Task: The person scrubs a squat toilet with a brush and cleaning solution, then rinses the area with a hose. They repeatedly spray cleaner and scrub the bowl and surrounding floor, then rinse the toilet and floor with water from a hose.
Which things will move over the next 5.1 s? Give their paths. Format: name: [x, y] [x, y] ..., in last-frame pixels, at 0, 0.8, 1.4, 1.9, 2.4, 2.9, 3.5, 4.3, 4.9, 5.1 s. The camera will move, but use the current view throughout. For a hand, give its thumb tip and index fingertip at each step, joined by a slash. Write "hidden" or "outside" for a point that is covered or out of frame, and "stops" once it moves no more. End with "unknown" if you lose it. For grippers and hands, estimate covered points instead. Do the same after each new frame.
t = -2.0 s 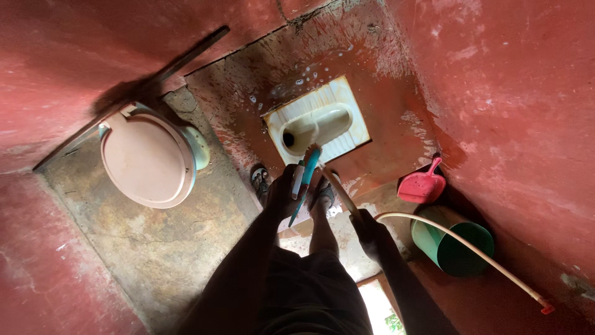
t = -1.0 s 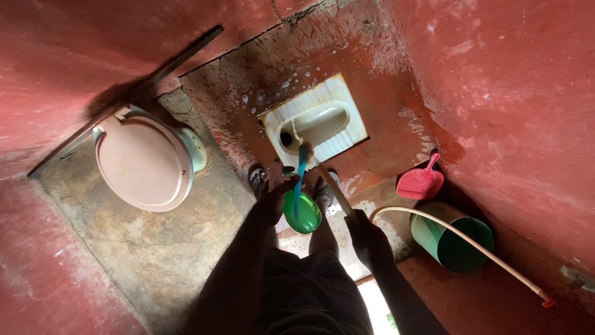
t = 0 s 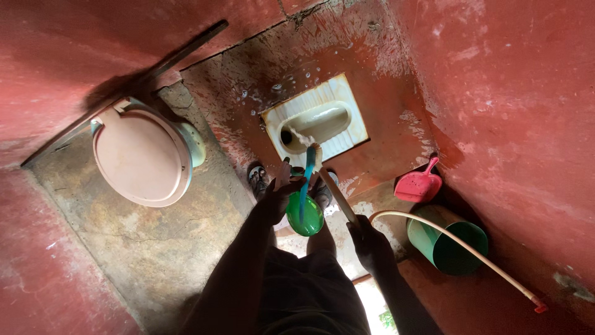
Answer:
blue scrub brush: [308, 175] [308, 175] [308, 175] [309, 177] [305, 177] [299, 178] [285, 170] [248, 170] [303, 182] [331, 204]
green spray bottle with white trigger: [301, 206] [299, 205] [298, 207] [299, 209] [295, 209] [287, 208] [277, 203] [252, 204] [283, 209] [305, 222]
beige water hose: [392, 213] [395, 218] [391, 215] [390, 217] [395, 217] [372, 235] [397, 214] [392, 209] [375, 222] [381, 217]
left hand: [300, 182]/[304, 174] [302, 182]/[302, 170] [301, 183]/[299, 166] [304, 185]/[304, 173] [301, 184]/[299, 169] [297, 185]/[294, 173] [284, 179]/[273, 166] [251, 178]/[241, 168] [298, 192]/[295, 177] [326, 213]/[327, 192]
right hand: [350, 226]/[353, 223] [352, 222]/[356, 219] [352, 231]/[355, 227] [355, 232]/[359, 228] [368, 223]/[371, 224] [390, 223]/[392, 226] [357, 206]/[363, 209] [353, 197]/[359, 201] [451, 251]/[441, 255] [455, 276]/[455, 284]

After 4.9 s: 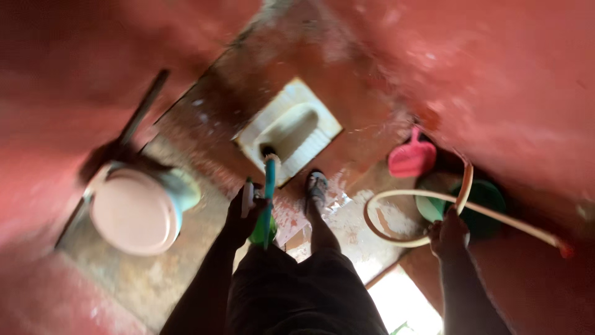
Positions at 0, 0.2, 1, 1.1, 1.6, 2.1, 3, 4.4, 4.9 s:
blue scrub brush: [270, 191] [302, 203] [342, 208] [350, 207] [383, 227] [376, 221] [378, 224] [380, 215] [385, 214]
green spray bottle with white trigger: [258, 223] [280, 228] [325, 216] [333, 214] [369, 232] [365, 225] [367, 228] [372, 216] [377, 215]
beige water hose: [368, 205] [374, 198] [399, 196] [400, 191] [411, 163] [418, 155] [421, 147] [394, 163] [394, 165]
green plastic bucket: [465, 205] [465, 205] [465, 205] [465, 205] [465, 205] [465, 205] [467, 185] [424, 217] [441, 210]
left hand: [267, 202]/[261, 189] [298, 213]/[294, 193] [337, 220]/[338, 206] [347, 218]/[345, 203] [374, 238]/[376, 224] [372, 231]/[372, 219] [374, 234]/[372, 222] [378, 221]/[377, 210] [382, 220]/[382, 210]
right hand: [451, 208]/[443, 215] [466, 232]/[468, 240] [481, 257]/[488, 263] [475, 246]/[482, 251] [453, 215]/[458, 217] [439, 210]/[443, 209] [441, 204]/[449, 204] [406, 235]/[401, 241] [380, 223]/[391, 227]

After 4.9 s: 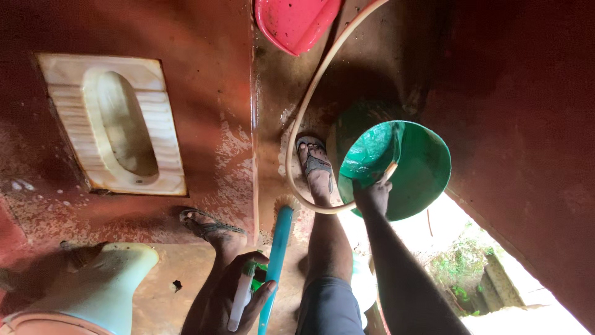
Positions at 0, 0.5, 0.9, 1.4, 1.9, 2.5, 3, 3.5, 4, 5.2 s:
blue scrub brush: [276, 259] [274, 257] [282, 257] [283, 238] [270, 240] [271, 243] [268, 262] [265, 254] [263, 260] [276, 259]
green spray bottle with white trigger: [249, 287] [247, 287] [254, 290] [255, 270] [244, 270] [245, 276] [245, 293] [242, 285] [238, 290] [250, 283]
beige water hose: [314, 82] [318, 78] [326, 74] [335, 51] [336, 59] [336, 59] [336, 59] [335, 92] [333, 147] [348, 95]
left hand: [272, 283]/[263, 258] [269, 283]/[261, 260] [266, 282]/[262, 262] [279, 271]/[269, 249] [262, 265]/[254, 255] [266, 262]/[249, 244] [263, 286]/[243, 258] [260, 287]/[244, 263] [261, 279]/[248, 257] [275, 278]/[265, 256]
right hand: [355, 181]/[378, 174] [368, 191]/[375, 181] [372, 201]/[375, 192] [356, 196]/[358, 179] outside [442, 168]/[468, 156] [399, 205]/[419, 191] [397, 178]/[397, 180] [458, 229]/[441, 237] [406, 226]/[422, 233]

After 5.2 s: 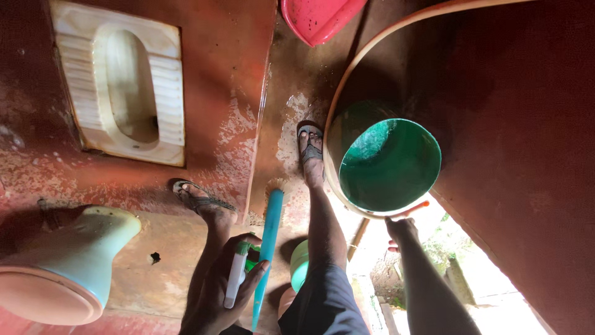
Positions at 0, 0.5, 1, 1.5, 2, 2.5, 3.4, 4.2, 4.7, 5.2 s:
blue scrub brush: [268, 246] [254, 271] outside outside [221, 275] [242, 255] [158, 233] [177, 171] [186, 161] [186, 149]
green spray bottle with white trigger: [242, 268] [233, 300] outside outside outside outside [71, 321] [132, 246] [150, 236] [147, 225]
left hand: [266, 264]/[257, 243] [254, 294]/[246, 275] outside outside outside [67, 316]/[62, 301] [89, 251]/[90, 253] [139, 208]/[137, 209] [153, 199]/[147, 200] [142, 187]/[142, 186]
right hand: [387, 217]/[401, 224] [352, 230]/[354, 226] outside outside [220, 294]/[217, 284] [238, 276]/[235, 269] [152, 252]/[152, 251] [179, 186]/[173, 186] [191, 174]/[184, 170] [190, 159]/[186, 153]

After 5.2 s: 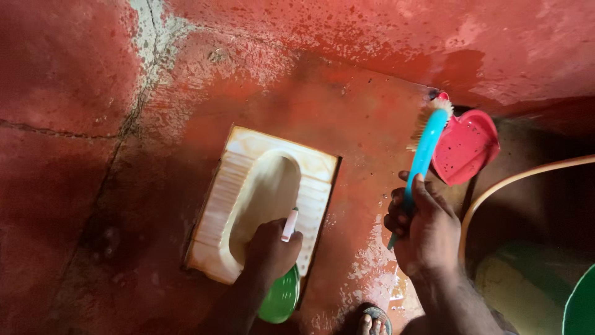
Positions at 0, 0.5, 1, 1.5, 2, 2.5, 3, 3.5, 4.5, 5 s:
blue scrub brush: [418, 167] [415, 161] [405, 153] [404, 134] [351, 185] [338, 164] [334, 167] [330, 178] [329, 176] [329, 174]
green spray bottle with white trigger: [281, 287] [287, 284] [291, 283] [274, 289] [275, 309] [268, 261] [281, 264] [274, 258] [271, 263] [279, 261]
left hand: [299, 231]/[294, 232] [310, 227]/[301, 232] [313, 226]/[304, 232] [302, 245]/[294, 244] [296, 245]/[291, 239] [276, 249]/[278, 241] [284, 251]/[286, 241] [279, 249]/[282, 236] [280, 253]/[285, 233] [282, 256]/[287, 231]
right hand: [424, 177]/[406, 177] [419, 169]/[400, 168] [406, 163]/[393, 163] [402, 149]/[393, 149] [352, 199]/[360, 190] [339, 182]/[340, 166] [345, 178]/[344, 162] [344, 192]/[342, 175] [344, 189]/[342, 170] [340, 189]/[331, 171]

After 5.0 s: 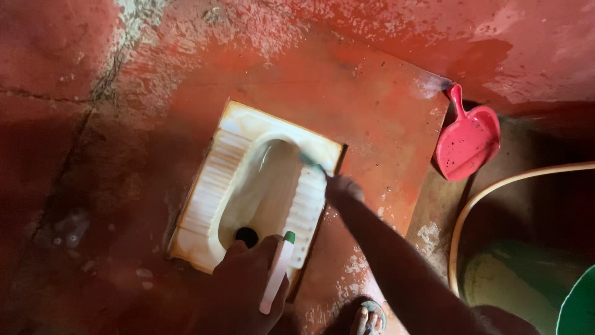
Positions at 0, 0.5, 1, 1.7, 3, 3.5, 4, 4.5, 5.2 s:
blue scrub brush: [319, 167] [320, 171] [336, 167] [327, 169] [329, 166] [327, 173] [317, 169] [335, 169] [316, 175]
green spray bottle with white trigger: [276, 277] [278, 272] [274, 271] [272, 254] [271, 238] [269, 231] [273, 233] [265, 233] [264, 230]
left hand: [279, 271]/[286, 241] [280, 269]/[286, 238] [277, 267]/[283, 239] [277, 253]/[278, 229] [282, 235]/[282, 203] [280, 228]/[279, 201] [284, 230]/[285, 197] [279, 227]/[277, 203] [278, 225]/[275, 197]
right hand: [330, 185]/[321, 164] [340, 186]/[334, 164] [358, 179]/[354, 157] [330, 184]/[331, 180] [321, 177]/[326, 167] [326, 192]/[330, 178] [324, 187]/[327, 173] [329, 184]/[332, 177] [321, 190]/[324, 181]

